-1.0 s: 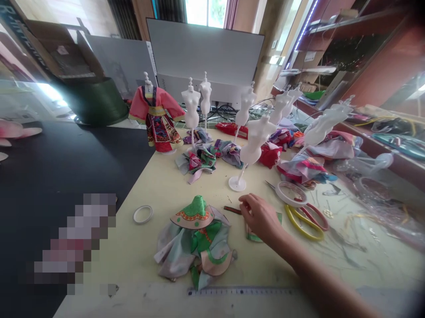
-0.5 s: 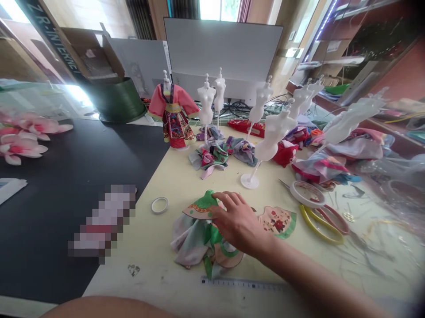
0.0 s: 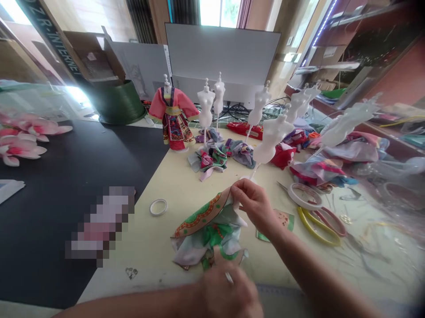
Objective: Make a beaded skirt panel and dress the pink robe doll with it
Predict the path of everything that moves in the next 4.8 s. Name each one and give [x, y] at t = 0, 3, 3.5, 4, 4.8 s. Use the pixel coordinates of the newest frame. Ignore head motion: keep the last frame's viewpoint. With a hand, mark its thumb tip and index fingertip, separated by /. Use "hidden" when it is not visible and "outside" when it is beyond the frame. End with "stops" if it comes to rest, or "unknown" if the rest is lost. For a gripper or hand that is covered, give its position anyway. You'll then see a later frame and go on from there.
green and pale blue doll skirt with peach trim: [209, 230] [342, 233] [307, 256] [276, 275] [244, 299]
small green fabric piece with red flower: hidden hidden [220, 212] [222, 200] [231, 209]
right hand: [232, 187]/[232, 195] [335, 222]/[351, 215] unknown

